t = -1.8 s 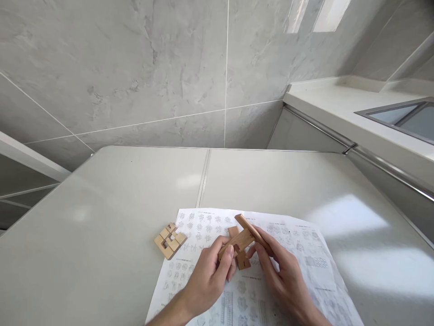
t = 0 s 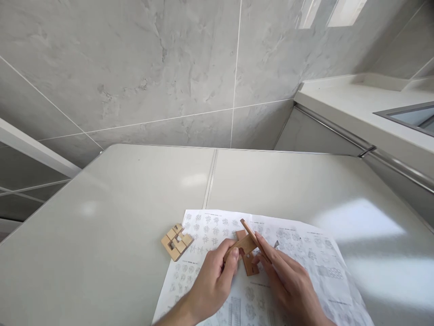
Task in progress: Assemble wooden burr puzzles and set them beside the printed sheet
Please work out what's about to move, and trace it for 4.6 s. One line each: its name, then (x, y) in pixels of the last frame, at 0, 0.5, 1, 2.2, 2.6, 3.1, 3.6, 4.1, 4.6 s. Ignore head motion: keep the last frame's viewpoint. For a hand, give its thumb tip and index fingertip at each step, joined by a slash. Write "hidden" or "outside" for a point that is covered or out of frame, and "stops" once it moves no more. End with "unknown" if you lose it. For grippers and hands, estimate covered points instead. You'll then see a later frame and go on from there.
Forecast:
dark wooden notched slat: (243, 246) (244, 245) (244, 245) (241, 247) (242, 247) (244, 246) (245, 251) (244, 251) (248, 254)
dark wooden slotted slat: (255, 239) (254, 238) (252, 235) (247, 237) (246, 237) (243, 245) (245, 250) (245, 248) (247, 252)
left hand: (240, 247)/(240, 267) (240, 246)/(241, 266) (241, 247)/(242, 268) (239, 249)/(240, 268) (240, 248)/(238, 267) (242, 249)/(242, 270) (251, 259)/(256, 272) (251, 260)/(255, 273) (257, 265)/(259, 280)
right hand: (266, 259)/(258, 234) (268, 259)/(259, 233) (268, 260)/(259, 233) (266, 266)/(251, 238) (265, 266)/(250, 238) (260, 265)/(244, 242) (264, 265)/(249, 243) (263, 264)/(248, 242) (261, 263)/(248, 248)

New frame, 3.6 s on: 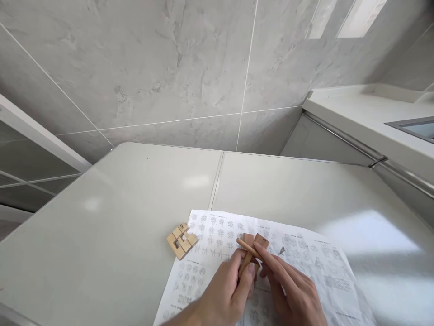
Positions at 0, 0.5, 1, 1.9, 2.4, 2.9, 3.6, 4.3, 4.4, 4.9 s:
dark wooden notched slat: (252, 253) (250, 252) (254, 256) (244, 238) (239, 231) (241, 232) (247, 237) (258, 250) (261, 253) (264, 257)
dark wooden slotted slat: (252, 251) (251, 250) (254, 253) (248, 240) (240, 232) (243, 233) (248, 241) (258, 253) stops
dark wooden C-notched slat: (248, 240) (248, 240) (248, 240) (248, 240) (252, 258) (272, 245) (273, 256) (271, 258) (273, 258) (276, 259)
left hand: (258, 261)/(262, 275) (257, 261)/(261, 276) (264, 267)/(264, 282) (246, 246)/(249, 264) (242, 238)/(242, 258) (242, 239)/(248, 253) (249, 251)/(254, 259) (264, 268)/(267, 282) (265, 268)/(264, 290) (266, 276)/(261, 299)
right hand: (270, 268)/(256, 244) (269, 267)/(255, 244) (267, 265)/(255, 249) (261, 265)/(267, 232) (252, 272)/(250, 236) (276, 258)/(273, 226) (284, 266)/(260, 232) (275, 275)/(258, 235) (275, 272)/(260, 235) (280, 273)/(259, 238)

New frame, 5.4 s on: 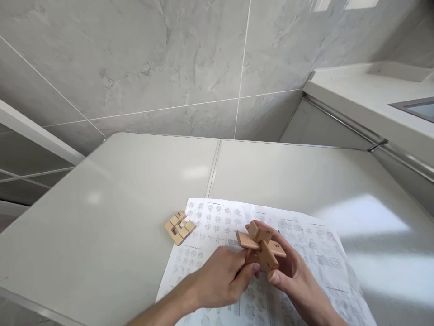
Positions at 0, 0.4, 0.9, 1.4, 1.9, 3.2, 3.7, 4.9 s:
dark wooden notched slat: (258, 243) (259, 244) (262, 241) (300, 211) (317, 209) stops
dark wooden slotted slat: (256, 244) (256, 244) (259, 241) (300, 217) (321, 213) (318, 209) stops
dark wooden C-notched slat: (264, 250) (265, 249) (268, 248) (297, 219) (312, 212) (311, 208) stops
pale notched wooden block marked 1: (173, 233) (173, 233) (173, 233) (173, 233) (173, 233) (173, 233) (173, 233) (226, 245)
pale notched wooden block: (180, 227) (180, 227) (180, 227) (180, 227) (180, 227) (180, 227) (180, 227) (235, 243)
pale notched wooden block marked 3: (186, 222) (186, 222) (186, 222) (186, 222) (186, 222) (186, 222) (186, 222) (240, 240)
left hand: (258, 264)/(252, 284) (261, 263)/(251, 284) (261, 262)/(254, 281) (261, 267)/(260, 279) (259, 267)/(257, 279) (260, 266)/(258, 280) (242, 244)/(242, 252) (243, 258)/(239, 222)
right hand: (270, 272)/(253, 223) (263, 269)/(250, 226) (267, 259)/(256, 221) (287, 220)/(297, 205) (300, 209)/(326, 201) (329, 208)/(344, 197) (264, 249)/(257, 254) (266, 246)/(260, 253)

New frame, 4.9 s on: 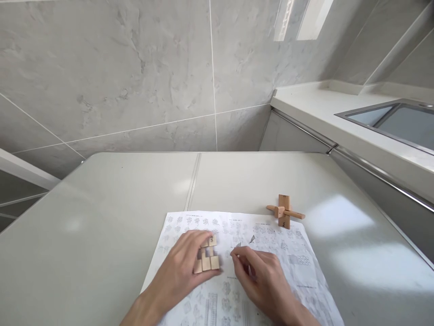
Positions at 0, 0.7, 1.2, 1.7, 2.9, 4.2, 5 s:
pale notched wooden block marked 1: (199, 260) (207, 260) (206, 248) (218, 263) (233, 292) (223, 270) (223, 270)
pale notched wooden block: (205, 257) (216, 258) stops
pale notched wooden block marked 3: (214, 254) (227, 259) (229, 242) (220, 260) (236, 284) (223, 259) (223, 259)
left hand: (219, 271)/(213, 236) (221, 282)/(213, 247) (221, 265)/(209, 229) (231, 290)/(223, 244) outside/(237, 269) (235, 302)/(224, 253) (236, 304)/(224, 257)
right hand: (238, 256)/(233, 264) (225, 275)/(227, 266) (236, 256)/(230, 244) (228, 260)/(225, 258) (243, 242)/(234, 250) (230, 264)/(227, 263) (233, 263)/(229, 262)

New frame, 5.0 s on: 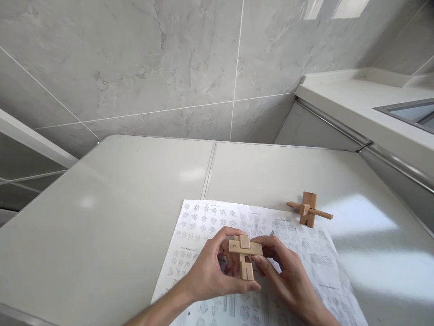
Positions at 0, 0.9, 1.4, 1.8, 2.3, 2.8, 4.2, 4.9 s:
pale notched wooden block marked 1: (245, 258) (221, 224) (226, 230) (236, 242) (239, 249) (243, 256) (275, 210) (285, 207)
pale notched wooden block: (238, 245) (238, 245) (245, 234) (245, 245) (243, 248) (246, 254) (274, 209) (284, 206)
pale notched wooden block marked 3: (245, 248) (218, 218) (224, 222) (235, 234) (239, 239) (241, 244) (276, 209) (286, 206)
left hand: (262, 293)/(245, 246) (237, 236)/(217, 212) (241, 245)/(224, 215) (250, 262)/(237, 225) (247, 267)/(245, 234) (255, 278)/(248, 238) (240, 241)/(242, 233) (239, 238)/(239, 240)
right hand: (255, 253)/(250, 251) (237, 263)/(244, 254) (251, 247)/(245, 238) (253, 249)/(248, 242) (256, 254)/(248, 247) (256, 260)/(250, 249) (280, 216)/(276, 226) (271, 219)/(272, 233)

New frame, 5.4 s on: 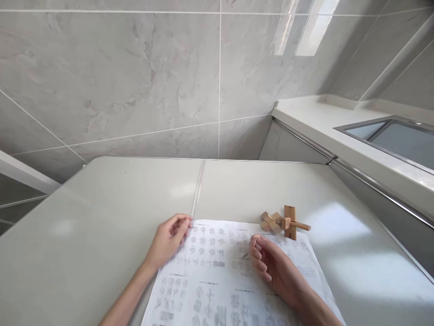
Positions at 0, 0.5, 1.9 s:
left hand: (191, 220)/(192, 226) (169, 201)/(172, 204) (174, 207)/(176, 211)

